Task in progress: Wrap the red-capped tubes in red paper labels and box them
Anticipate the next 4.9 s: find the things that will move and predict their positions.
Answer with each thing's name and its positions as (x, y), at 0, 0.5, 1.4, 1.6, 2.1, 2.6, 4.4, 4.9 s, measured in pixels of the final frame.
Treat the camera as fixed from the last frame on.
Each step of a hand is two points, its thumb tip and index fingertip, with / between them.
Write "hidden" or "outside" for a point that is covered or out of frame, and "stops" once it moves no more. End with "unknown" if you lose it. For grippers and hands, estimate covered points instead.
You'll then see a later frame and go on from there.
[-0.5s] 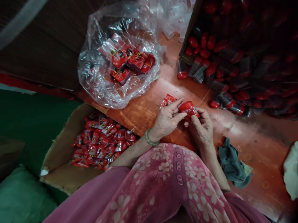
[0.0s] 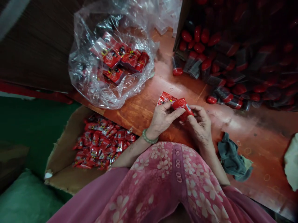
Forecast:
red-capped tube with red label: (182, 108) (183, 107) (187, 105) (188, 105) (188, 107) (187, 108) (132, 139) hidden
left hand: (187, 110)/(182, 109) (184, 108)/(184, 108) (188, 109)/(188, 106) (189, 109)/(189, 104) (191, 111)/(189, 107) (188, 111)/(184, 111) (138, 143)/(137, 143) (155, 128)/(158, 127)
right hand: (187, 116)/(189, 109) (194, 113)/(190, 110) (198, 108)/(193, 111) (200, 111)/(193, 108) (194, 111)/(194, 113) (190, 114)/(193, 110) (144, 145)/(135, 134) (225, 124)/(220, 121)

